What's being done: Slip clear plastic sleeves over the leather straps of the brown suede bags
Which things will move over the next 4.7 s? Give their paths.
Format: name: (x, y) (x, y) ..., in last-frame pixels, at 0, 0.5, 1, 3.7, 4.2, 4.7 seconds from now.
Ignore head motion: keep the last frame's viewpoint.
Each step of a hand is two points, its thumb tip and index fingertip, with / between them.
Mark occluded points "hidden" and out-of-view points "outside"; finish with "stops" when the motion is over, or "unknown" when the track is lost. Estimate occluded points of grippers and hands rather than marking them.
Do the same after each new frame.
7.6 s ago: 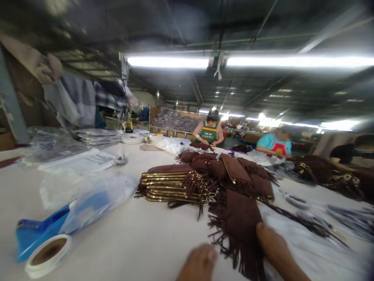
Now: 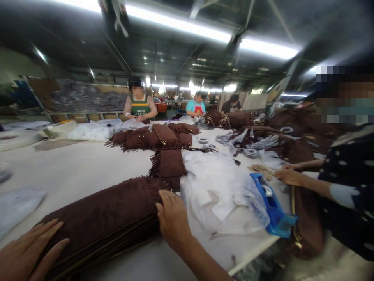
stack of brown suede fringed bags: (102, 225) (95, 225) (94, 231) hidden (103, 231) (114, 232)
right hand: (158, 206)/(158, 193) (204, 216)/(194, 207) (204, 212)/(194, 207) (147, 180)/(151, 173) (144, 200)/(146, 201) (235, 211)/(228, 203)

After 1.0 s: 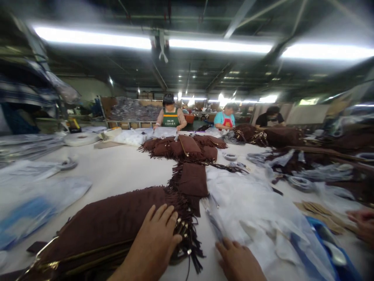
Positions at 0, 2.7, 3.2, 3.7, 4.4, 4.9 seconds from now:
stack of brown suede fringed bags: (114, 233) hidden (121, 233) (130, 239) stops
small brown fringed suede bag: (192, 181) (184, 177) (186, 182) stops
right hand: (227, 252)/(214, 241) (166, 192)/(171, 185) (160, 214)/(162, 216) (273, 269)/(263, 251) outside (259, 266)/(255, 252)

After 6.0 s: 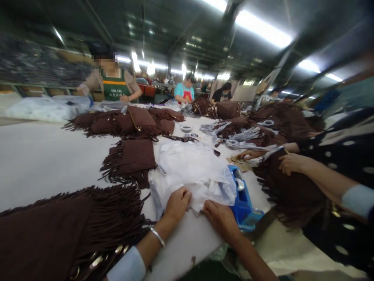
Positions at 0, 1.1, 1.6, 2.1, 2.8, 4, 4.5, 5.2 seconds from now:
small clear plastic sleeve: (197, 206) (169, 242) outside hidden hidden hidden hidden hidden
left hand: (189, 193)/(188, 200) (161, 217)/(175, 224) outside unknown
right hand: (203, 210)/(205, 214) (176, 247)/(179, 260) unknown

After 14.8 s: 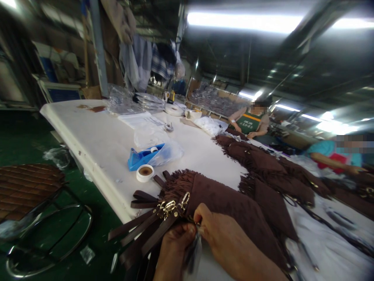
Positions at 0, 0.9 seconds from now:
right hand: (208, 229)/(198, 227) (205, 243)/(197, 234)

